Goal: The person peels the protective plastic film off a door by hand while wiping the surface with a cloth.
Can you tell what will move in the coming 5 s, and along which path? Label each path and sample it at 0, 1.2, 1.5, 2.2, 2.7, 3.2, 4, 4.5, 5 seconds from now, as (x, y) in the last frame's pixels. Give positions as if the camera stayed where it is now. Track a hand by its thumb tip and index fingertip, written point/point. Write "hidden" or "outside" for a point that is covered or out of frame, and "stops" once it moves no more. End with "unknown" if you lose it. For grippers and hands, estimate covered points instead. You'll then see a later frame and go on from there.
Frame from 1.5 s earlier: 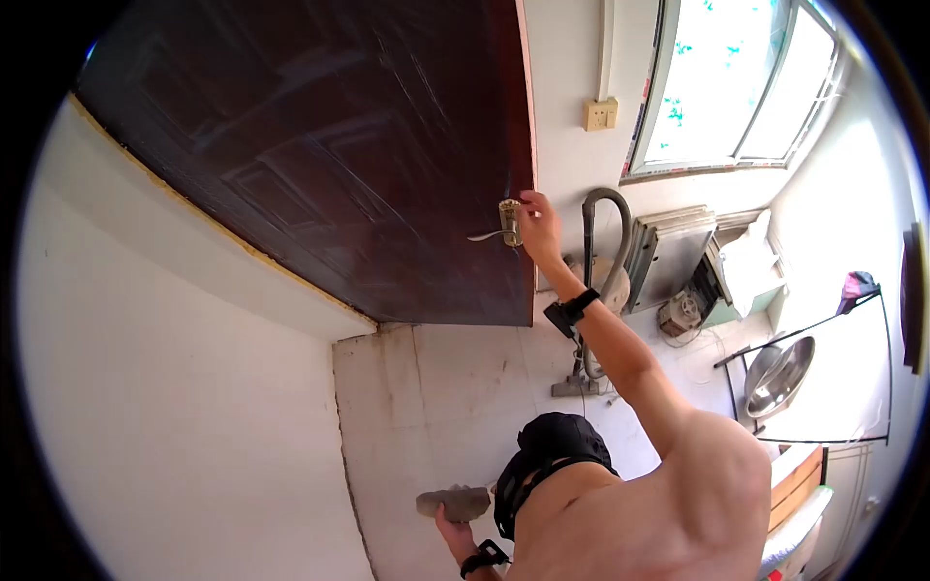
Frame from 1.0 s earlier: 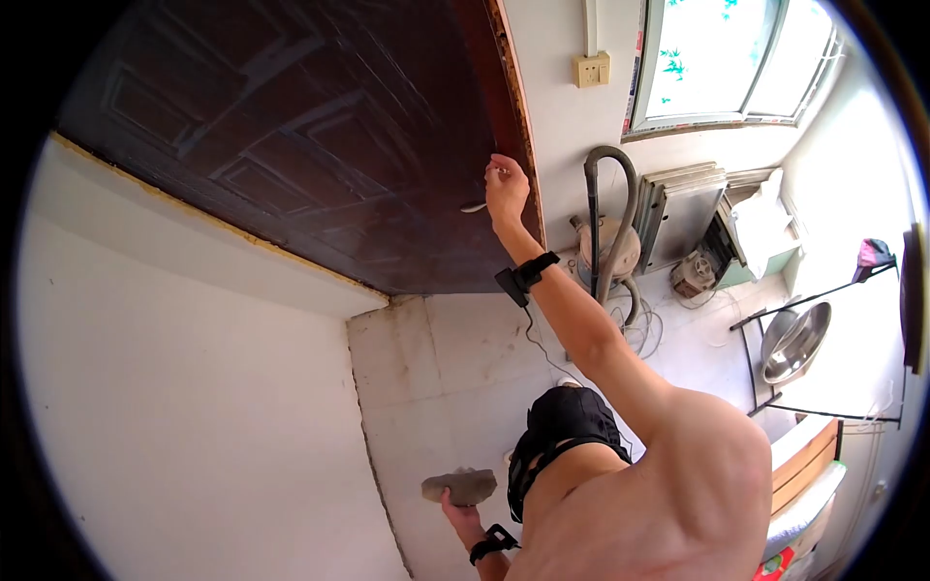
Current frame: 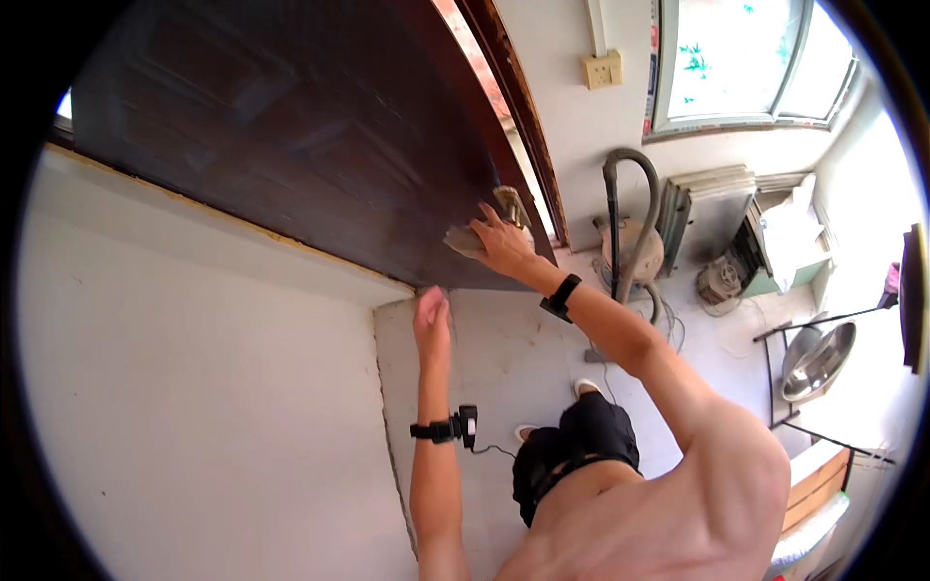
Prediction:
dark red-brown door: (327, 138) (251, 125) (246, 130) (260, 134) (259, 130) (267, 123) stops
grey-brown cloth: (468, 243) (461, 308) (459, 312) (462, 304) (463, 298) (465, 293) stops
bluish protective plastic film: (327, 123) (327, 123) (348, 28) (363, 8) (371, 13) outside outside (385, 5) (378, 5)
left hand: (439, 297)/(440, 290) (243, 72)/(229, 96) (228, 85)/(225, 98) (236, 53)/(235, 67) (236, 69)/(238, 79) (260, 32)/(260, 51) (278, 22)/(275, 35) (274, 48)/(270, 62) (273, 33)/(266, 72)
right hand: (474, 252)/(474, 225) (473, 317)/(471, 294) (471, 324)/(469, 299) (475, 319)/(473, 292) (474, 311)/(473, 285) (478, 306)/(476, 280) stops

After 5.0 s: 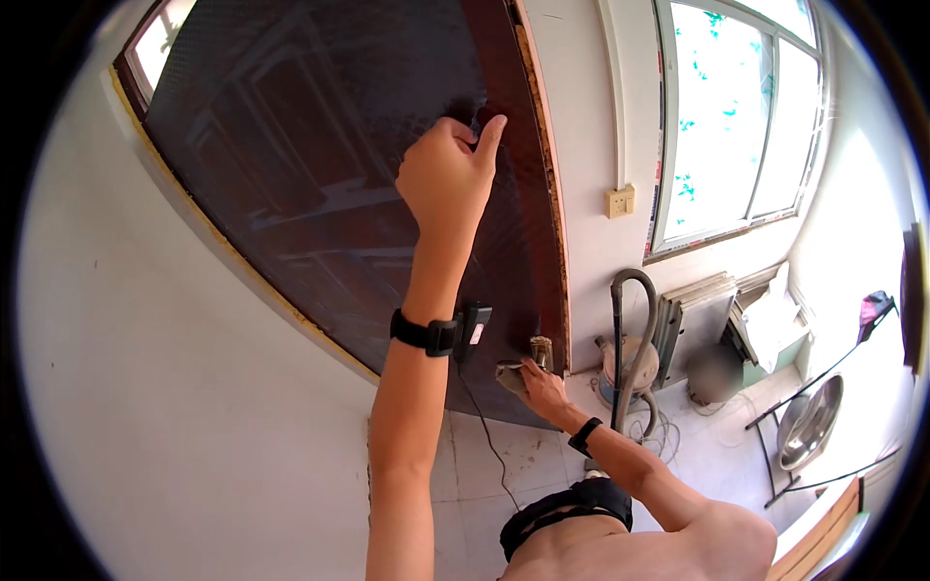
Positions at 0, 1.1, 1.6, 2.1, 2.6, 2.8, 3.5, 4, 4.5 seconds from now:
bluish protective plastic film: (477, 125) (478, 154) (478, 144) (474, 156) (472, 178) (472, 179) (465, 146) (468, 134) (453, 104)
left hand: (484, 121)/(460, 146) (475, 164)/(486, 189) (491, 139)/(478, 153) (474, 160)/(467, 172) (468, 191)/(465, 206) (469, 193)/(463, 205) (454, 103)/(443, 113) (475, 89)/(448, 86) (443, 90)/(433, 98)

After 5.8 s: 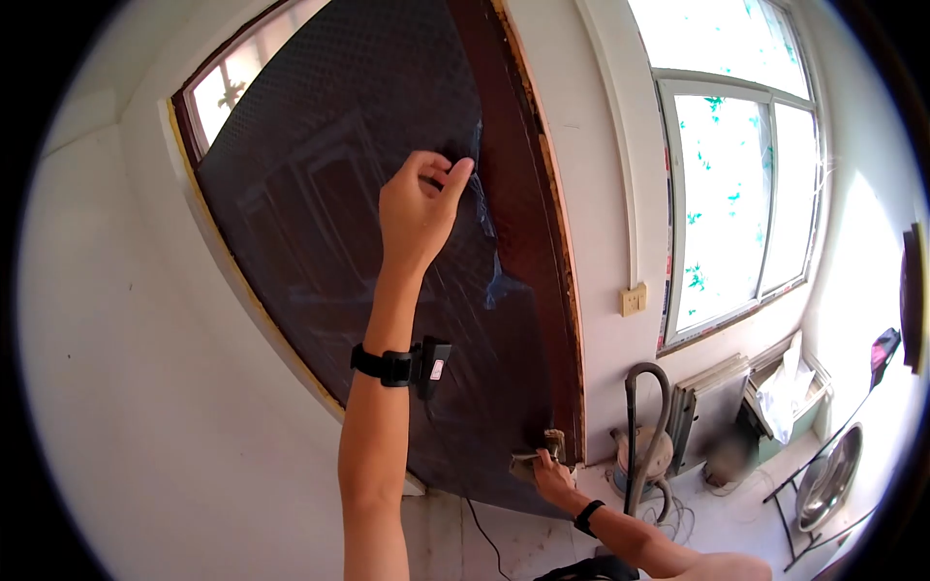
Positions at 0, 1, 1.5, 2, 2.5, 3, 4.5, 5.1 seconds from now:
dark red-brown door: (407, 283) (412, 275) (413, 274) (410, 270) (408, 268) (407, 265) (406, 258) (400, 255)
bluish protective plastic film: (481, 196) (479, 195) (477, 188) (472, 168) (470, 151) (467, 148) (468, 123) (461, 115)
left hand: (463, 162)/(453, 172) (469, 98)/(457, 115) (470, 76)/(453, 89) (453, 48)/(436, 68) (450, 36)/(435, 53) (444, 28)/(432, 43) (450, 6)/(434, 16) outside/(420, 2)

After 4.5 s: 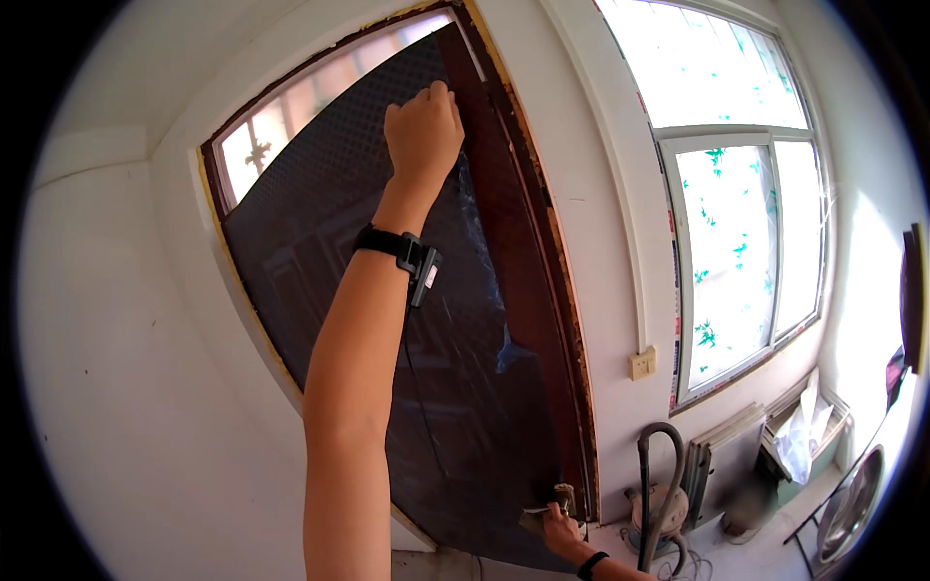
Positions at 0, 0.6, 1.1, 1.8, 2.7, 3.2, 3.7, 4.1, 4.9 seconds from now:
grey-brown cloth: (533, 523) (531, 524) (531, 525) (532, 526) (531, 528) (530, 530) (531, 525) (539, 509) (543, 502)
bluish protective plastic film: (472, 211) (466, 203) (465, 194) (456, 192) (455, 180) (451, 173) (462, 185) (477, 189) (479, 184)
left hand: (452, 95)/(438, 104) (438, 75)/(426, 90) (428, 59)/(417, 74) (422, 32)/(412, 43) (407, 49)/(396, 69) (384, 67)/(385, 86) (419, 81)/(436, 39) (447, 95)/(439, 77) (433, 104)/(430, 115)
right hand: (546, 527)/(550, 520) (546, 531)/(548, 523) (544, 525)/(541, 510) (548, 527)/(545, 519) (548, 531)/(544, 520) (543, 534)/(539, 524) (542, 525)/(541, 513) (552, 517)/(554, 508) (557, 508)/(559, 504)

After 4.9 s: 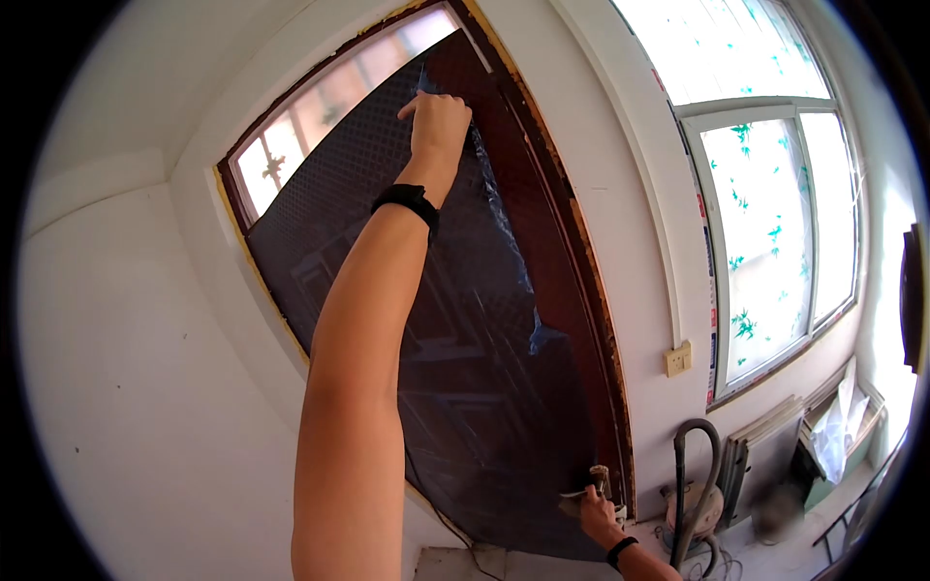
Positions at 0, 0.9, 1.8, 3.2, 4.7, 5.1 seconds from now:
dark red-brown door: (443, 312) (437, 315) (432, 318) (434, 320) (431, 325) (429, 329)
grey-brown cloth: (573, 505) (571, 509) (569, 513) (568, 517) stops
bluish protective plastic film: (488, 182) (484, 180) (484, 188) (483, 198) (474, 198) (473, 205)
left hand: (430, 102)/(429, 114) (432, 105)/(426, 101) (440, 127)/(430, 93) (450, 143)/(468, 122) (426, 162)/(433, 148) (465, 122)/(441, 152)
right hand: (587, 512)/(589, 508) (584, 516)/(586, 511) (583, 520)/(585, 516) (583, 525)/(584, 517) (581, 530)/(582, 520) (578, 532)/(579, 522)

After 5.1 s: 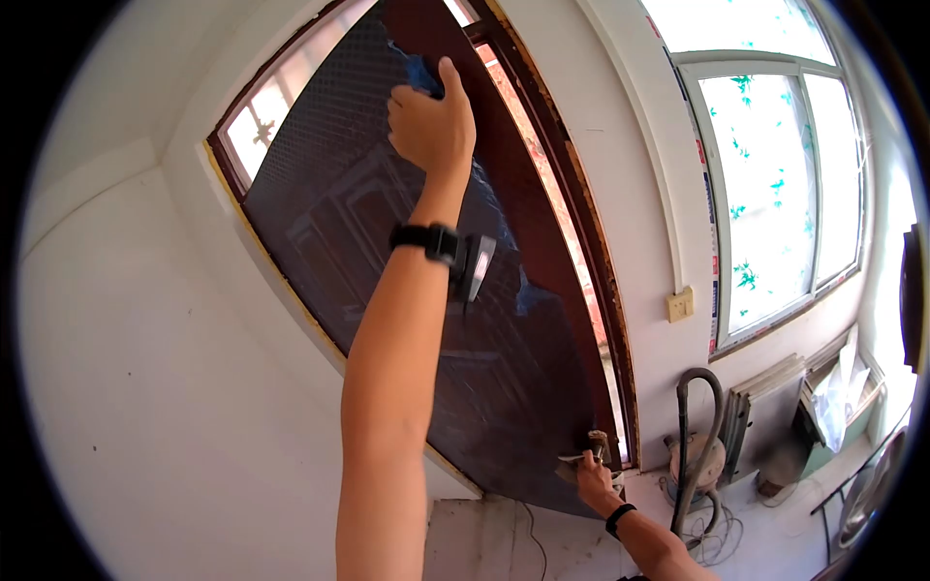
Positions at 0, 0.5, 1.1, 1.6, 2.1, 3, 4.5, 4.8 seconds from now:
bluish protective plastic film: (462, 145) (465, 151) (475, 149) (465, 145) (455, 132) (456, 162) (459, 166) (463, 174)
left hand: (450, 65)/(427, 96) (421, 78)/(417, 90) (452, 92)/(450, 111) (437, 103)/(434, 122) (461, 126)/(463, 146) (455, 195)/(453, 209) (468, 206)/(478, 191) (482, 208)/(478, 198)

